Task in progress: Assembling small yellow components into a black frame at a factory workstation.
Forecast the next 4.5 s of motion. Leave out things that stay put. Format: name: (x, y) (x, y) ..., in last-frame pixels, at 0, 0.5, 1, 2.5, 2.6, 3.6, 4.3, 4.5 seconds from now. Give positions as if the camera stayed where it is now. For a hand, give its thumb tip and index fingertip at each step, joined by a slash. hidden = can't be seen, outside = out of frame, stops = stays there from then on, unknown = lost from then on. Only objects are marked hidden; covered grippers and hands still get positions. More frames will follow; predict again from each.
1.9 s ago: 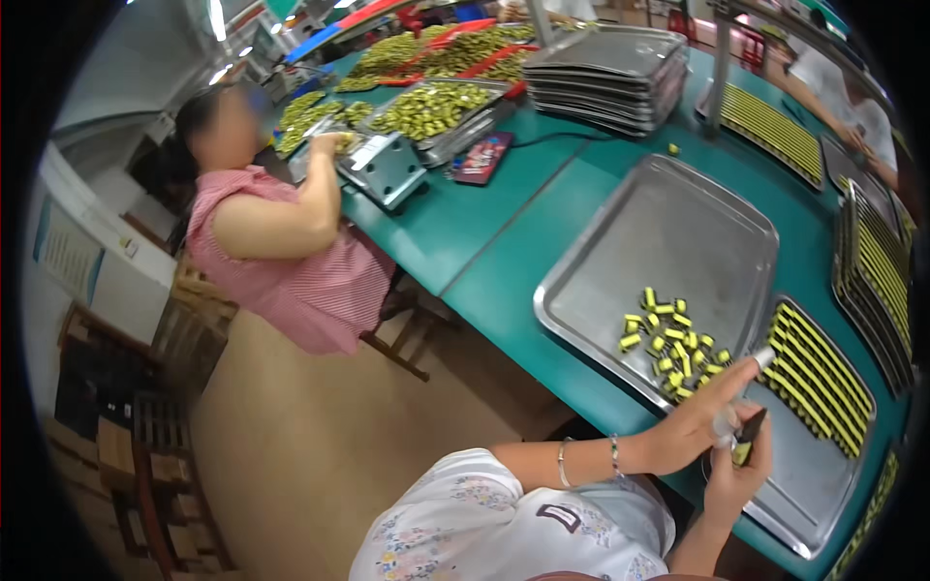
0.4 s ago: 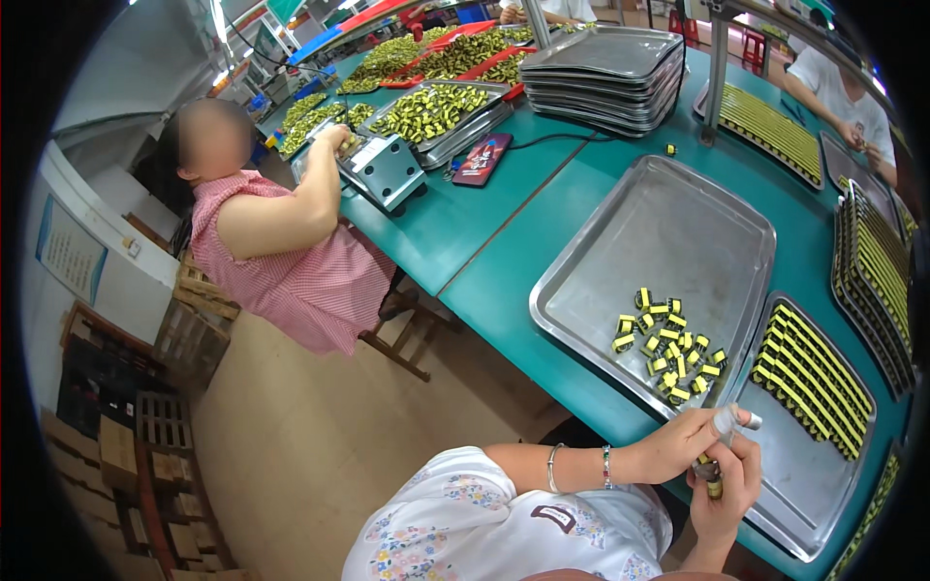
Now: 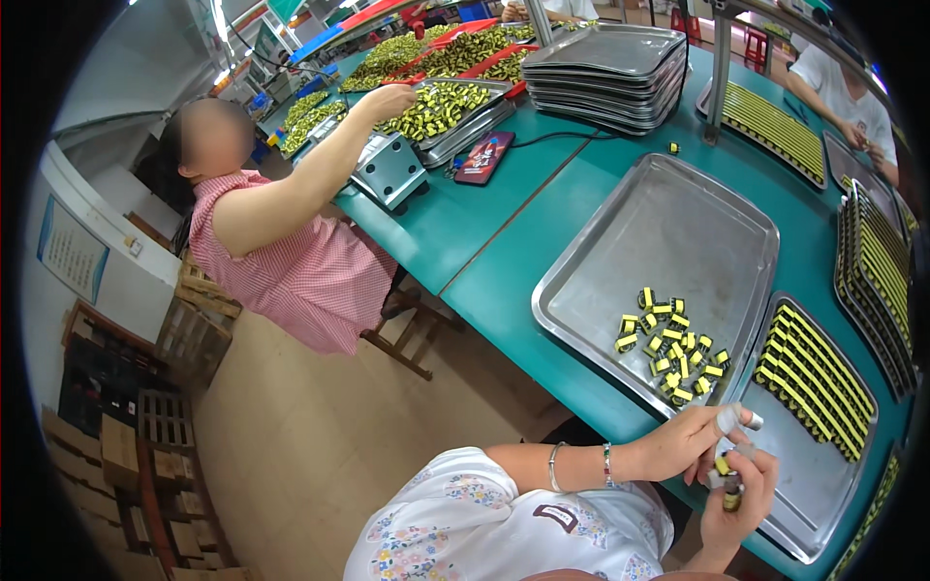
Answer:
pliers with yellow-taped handles: (731, 491) (834, 471) (839, 454) (718, 460) (714, 461) (732, 457) stops
small square metal plate: hidden hidden (686, 478) (681, 380) (684, 385) (689, 406) stops
small yellow and black component: (722, 465) (833, 450) stops
small yellow and black component: hidden hidden hidden (709, 398) (712, 404) (721, 412) stops
left hand: (736, 415)/(748, 427) (696, 473)/(735, 453) (704, 489)/(738, 464) (704, 379)/(718, 371) (711, 386)/(724, 379) (716, 434)/(723, 394) (720, 436)/(727, 398) (718, 438)/(724, 402)
right hand: (723, 489)/(730, 461) (825, 473)/(847, 446) (831, 468)/(845, 448) (719, 468)/(735, 449) (715, 469)/(732, 447) (725, 474)/(744, 447) stops

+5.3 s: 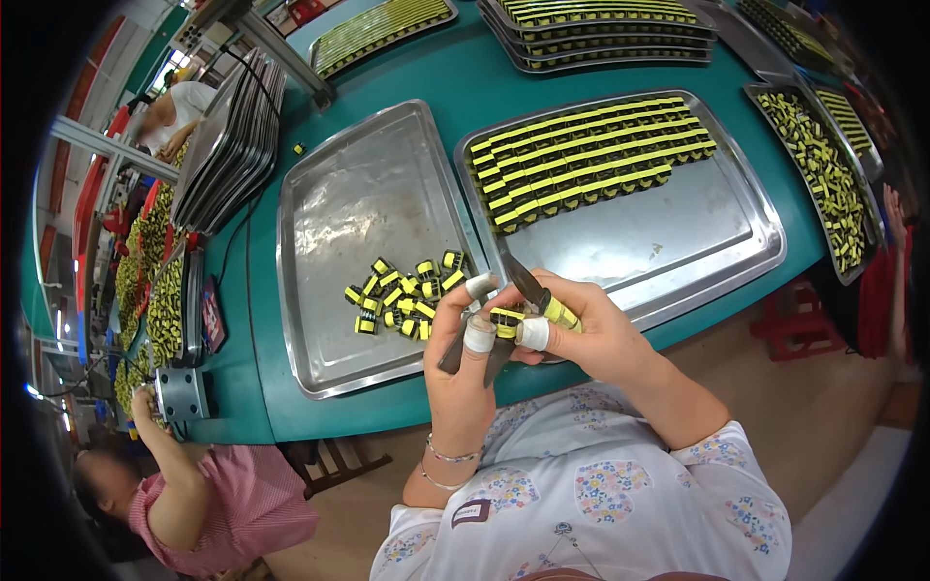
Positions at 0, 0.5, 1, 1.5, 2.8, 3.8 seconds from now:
pliers with yellow-taped handles: (539, 296) (553, 291) (521, 345) (518, 342) (531, 368) (559, 400)
small square metal plate: (459, 347) (437, 336) (445, 346) (456, 351) hidden hidden
small yellow and black component: (506, 322) (511, 321) (482, 340) (481, 345) hidden hidden
left hand: (481, 315)/(484, 281) (355, 336)/(417, 268) (368, 367)/(427, 254) (395, 379)/(440, 254) (431, 334)/(493, 257) (495, 361)/(536, 289)
right hand: (519, 335)/(498, 309) (517, 337)/(505, 305) (514, 352)/(480, 322) (511, 358)/(489, 328) (534, 358)/(495, 344) (552, 379)/(517, 367)

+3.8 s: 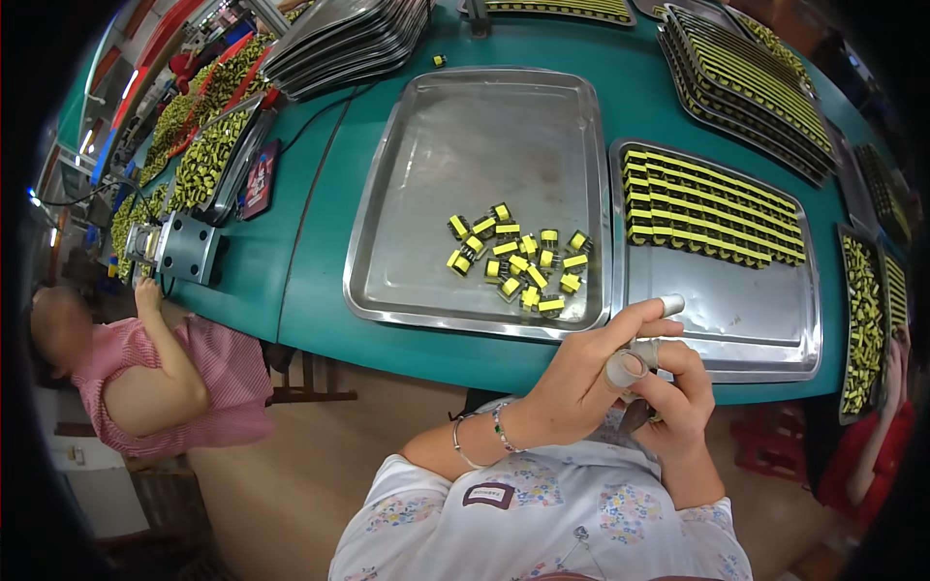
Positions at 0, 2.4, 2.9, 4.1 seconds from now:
pliers with yellow-taped handles: (636, 414) hidden hidden (786, 338)
left hand: (638, 358)/(659, 307) (437, 287)/(443, 255) (440, 264)/(442, 231) (474, 269)/(452, 236)

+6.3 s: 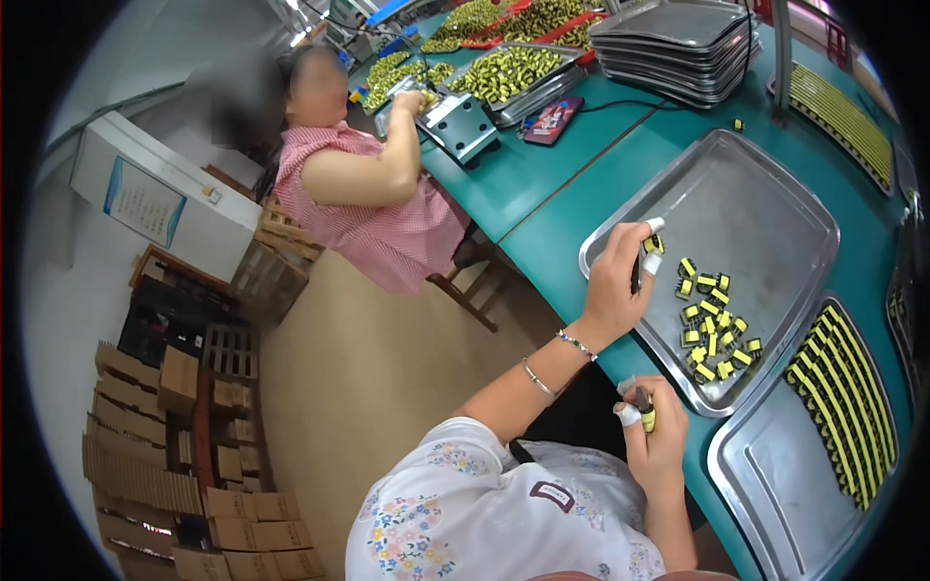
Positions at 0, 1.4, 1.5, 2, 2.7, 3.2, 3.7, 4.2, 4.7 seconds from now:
pliers with yellow-taped handles: (645, 408) (665, 420) (667, 421) (666, 423) (664, 438) (709, 475) (722, 439) (722, 438) (713, 439)
small square metal plate: (636, 272) (667, 322) (673, 320) (669, 326) (679, 341) (671, 333) (671, 361) (669, 377) (665, 384)
small yellow and black component: (654, 244) (701, 300) (707, 301) (706, 307) (718, 324) (707, 340) (707, 373) (704, 384) (702, 391)
left hand: (653, 260)/(654, 226) (694, 314)/(704, 283) (701, 318)/(710, 284) (697, 325)/(708, 290) (707, 339)/(718, 303) (701, 346)/(719, 325) (703, 385)/(717, 350) (698, 408)/(709, 369) (699, 411)/(707, 370)
right hand: (625, 407)/(636, 400) (635, 409)/(651, 407) (636, 408)/(652, 406) (637, 412)/(651, 413) (629, 427)/(653, 422) (687, 472)/(719, 439) (705, 443)/(733, 425) (708, 444)/(733, 424) (701, 450)/(723, 435)

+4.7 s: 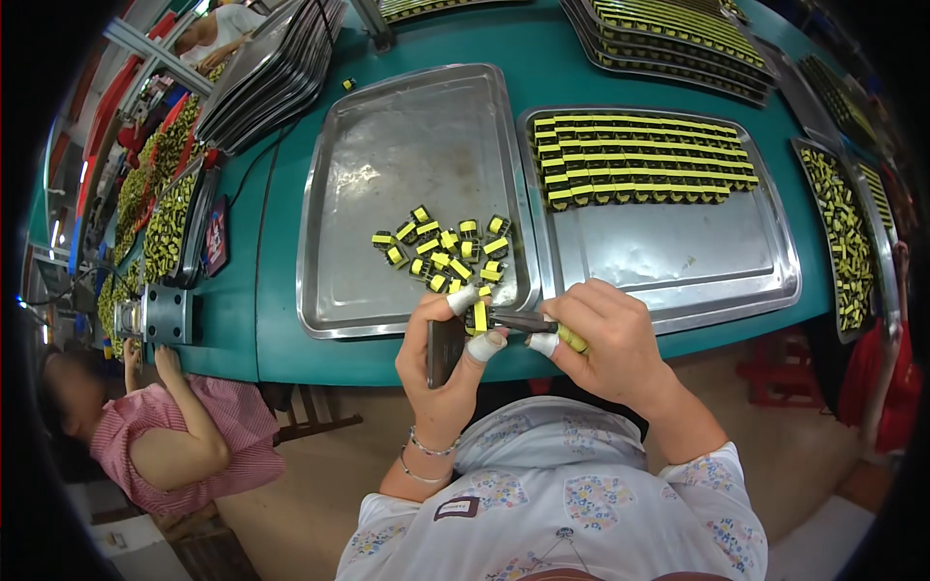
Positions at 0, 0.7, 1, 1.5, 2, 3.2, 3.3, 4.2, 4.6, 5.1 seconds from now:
pliers with yellow-taped handles: (546, 327) (560, 318) (550, 325) (550, 322) (584, 292) (570, 303) (565, 308) (544, 339) (539, 345) (541, 360)
small square metal plate: (443, 350) (443, 348) (445, 347) (450, 349) (442, 341) (453, 326) (451, 327) (465, 344) (470, 347) (479, 352)
small yellow and black component: (480, 317) (479, 318) (482, 320) (486, 318) (483, 313) (521, 322) (516, 326) (502, 336) (498, 344) (501, 350)
left hand: (496, 333)/(465, 297) (499, 333)/(469, 302) (498, 337)/(473, 303) (506, 336)/(474, 304) (494, 328)/(469, 289) (377, 318)/(438, 254) (377, 320)/(443, 250) (390, 360)/(461, 242) (405, 366)/(468, 249) (419, 381)/(452, 253)
right hand: (550, 344)/(549, 314) (556, 338)/(565, 309) (557, 340)/(556, 312) (553, 337)/(558, 312) (557, 316)/(568, 299) (520, 342)/(522, 305) (516, 346)/(519, 307) (529, 353)/(503, 322) (521, 358)/(503, 329) (529, 366)/(505, 339)

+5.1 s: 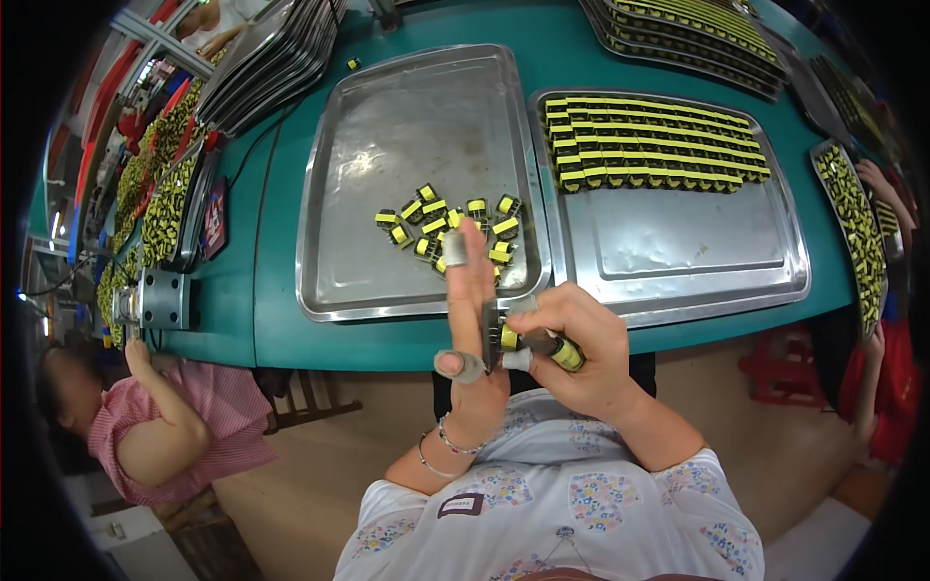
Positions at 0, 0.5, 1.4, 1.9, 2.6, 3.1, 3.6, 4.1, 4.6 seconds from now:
pliers with yellow-taped handles: (552, 346) (561, 348) (564, 404) (592, 407) (754, 182) (767, 191) (821, 403) (636, 311) (678, 251)
small square metal plate: (490, 336) (502, 333) hidden hidden hidden hidden (362, 235) (359, 270) (528, 227)
small yellow and black component: (509, 336) (518, 342) (550, 357) (568, 367) (749, 185) (759, 185) (745, 186) stops
small yellow and black component: (387, 219) (387, 219) (387, 219) (387, 219) (373, 231) (391, 228) (371, 218) (381, 232) (583, 213)
left hand: (426, 365)/(460, 232) (474, 373)/(503, 234) (539, 311)/(571, 295) (514, 303)/(550, 269) (354, 254)/(372, 217) (367, 252)/(388, 214) (367, 231)/(368, 193) (385, 248)/(384, 212) (571, 216)/(579, 181)
right hand: (539, 352)/(515, 323) (548, 359)/(523, 328) (554, 372)/(543, 353) (572, 371)/(570, 349) (756, 200)/(758, 176) (760, 202)/(766, 182) (810, 389)/(819, 372) (604, 300)/(605, 293) (638, 252)/(644, 234)

